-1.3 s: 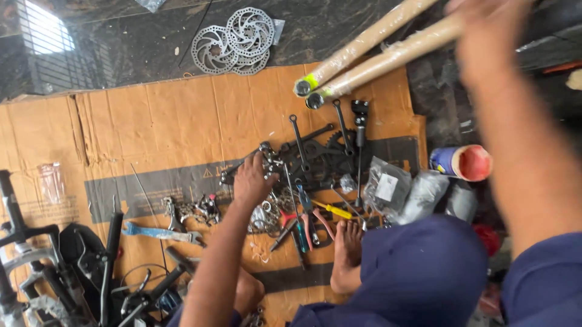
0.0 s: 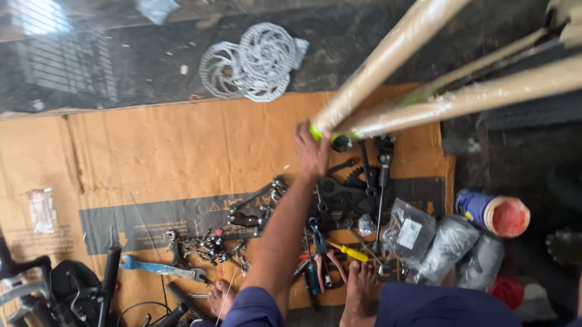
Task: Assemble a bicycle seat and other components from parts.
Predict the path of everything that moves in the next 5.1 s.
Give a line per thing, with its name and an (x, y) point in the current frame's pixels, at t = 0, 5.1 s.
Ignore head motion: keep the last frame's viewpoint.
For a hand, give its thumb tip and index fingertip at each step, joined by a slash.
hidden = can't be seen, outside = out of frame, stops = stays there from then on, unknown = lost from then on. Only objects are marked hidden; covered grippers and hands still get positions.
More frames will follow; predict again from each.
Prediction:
cardboard-wrapped bicycle frame: (409, 41) (275, 196)
right hand: (475, 121)/(475, 126) (317, 210)/(321, 212)

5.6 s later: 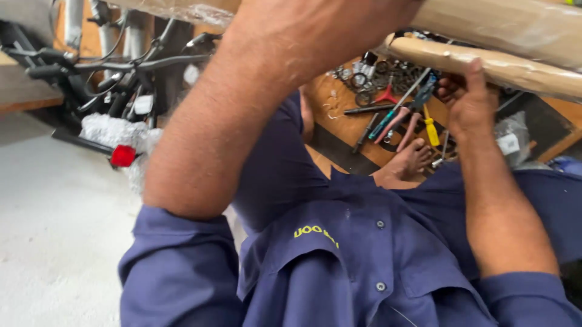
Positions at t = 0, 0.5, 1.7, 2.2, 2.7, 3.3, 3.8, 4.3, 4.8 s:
cardboard-wrapped bicycle frame: (427, 23) hidden (405, 30) (419, 24) (421, 18) (364, 1) outside (345, 2) (345, 2)
quick-release seat clamp bolt with black lever: hidden hidden hidden hidden hidden (379, 50) outside outside outside
right hand: (475, 63)/(462, 65) (460, 70)/(450, 70) (422, 94)/(421, 90) (360, 10)/(357, 12) (354, 26)/(347, 28) (383, 61)/(387, 51) outside outside outside

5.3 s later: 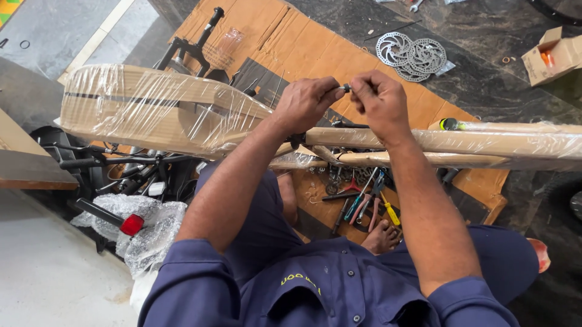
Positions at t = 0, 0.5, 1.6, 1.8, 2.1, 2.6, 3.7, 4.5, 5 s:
quick-release seat clamp bolt with black lever: (339, 88) (338, 89) (339, 87) (338, 88) (340, 86) (337, 86) (289, 145) (284, 149) (287, 150)
small black clamp nut: (348, 87) (346, 88) (347, 86) (345, 86) (347, 85) (363, 86) (331, 99) (321, 106) (321, 107)
left hand: (342, 91)/(329, 95) (342, 91)/(330, 94) (340, 91)/(329, 94) (340, 91)/(330, 94) (341, 91)/(332, 92) (339, 91)/(332, 92) (283, 150)/(289, 149) (282, 159)/(289, 163) (282, 156)/(290, 161)
right hand: (356, 80)/(354, 83) (352, 85)/(355, 79) (350, 86)/(351, 81) (351, 81)/(351, 82) (352, 80)/(352, 80) (351, 88)/(354, 83) (331, 89)/(333, 83) (321, 99)/(323, 92) (320, 100)/(324, 93)

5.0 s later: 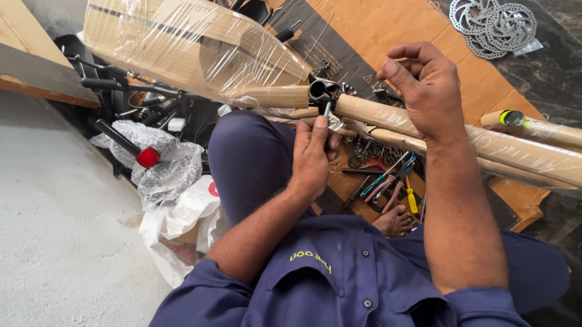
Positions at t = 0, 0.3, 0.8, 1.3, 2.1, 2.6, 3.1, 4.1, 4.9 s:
small black clamp nut: (383, 71) (379, 76) (368, 86) (352, 89) (328, 91) (323, 91) (327, 85) (330, 84) (328, 90)
left hand: (320, 118)/(326, 125) (319, 103)/(328, 112) (303, 98)/(334, 108) (311, 97)/(331, 117) stops
right hand: (386, 63)/(391, 55) (379, 73)/(386, 62) (375, 84)/(370, 72) (352, 92)/(352, 83) (322, 83)/(328, 88) (324, 85)/(318, 79) (319, 58)/(329, 84) (324, 54)/(327, 64) (315, 84)/(321, 82)

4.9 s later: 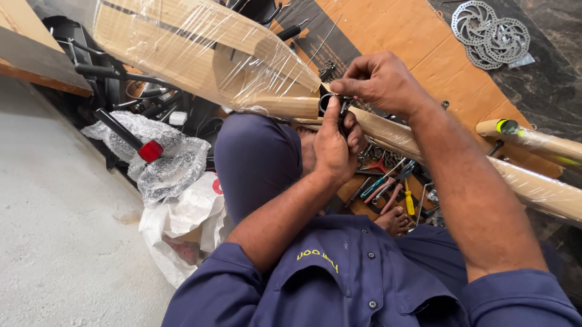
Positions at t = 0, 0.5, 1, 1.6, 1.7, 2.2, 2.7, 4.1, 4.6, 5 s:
left hand: (331, 99)/(348, 124) (332, 99)/(349, 124) (333, 98)/(349, 122) (333, 101)/(350, 124) (332, 101)/(349, 124) (331, 111)/(351, 127) (351, 125)/(369, 130) (340, 139)/(354, 148) (318, 116)/(324, 117) (367, 150)/(365, 129)
right hand: (336, 88)/(340, 85) (337, 84)/(339, 85) (340, 82)/(341, 81) (341, 86)/(342, 92) (338, 85)/(344, 93) (342, 90)/(346, 99) (341, 82)/(350, 95) (339, 78)/(346, 90) (342, 78)/(344, 86) (340, 81)/(347, 91)

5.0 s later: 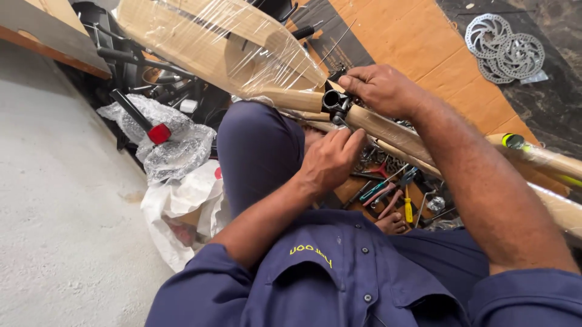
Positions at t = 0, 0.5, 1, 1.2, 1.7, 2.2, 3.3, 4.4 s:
left hand: (362, 150)/(361, 129) (356, 130)/(356, 129) (315, 113)/(344, 135) (327, 114)/(334, 132) (352, 133)/(333, 133) (339, 115)/(348, 133) (334, 111)/(336, 123) (344, 122)/(351, 128)

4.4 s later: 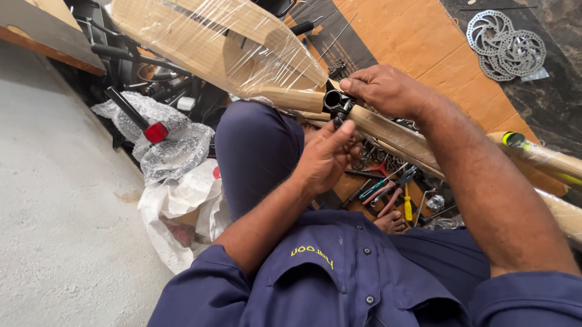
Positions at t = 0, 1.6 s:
cardboard-wrapped bicycle frame: (368, 121) (415, 129)
quick-release seat clamp bolt with black lever: (340, 118) (403, 121)
small black clamp nut: (351, 95) (409, 96)
left hand: (345, 122)/(352, 128) (248, 113)/(244, 95)
right hand: (344, 83)/(349, 95) (399, 89)/(406, 105)

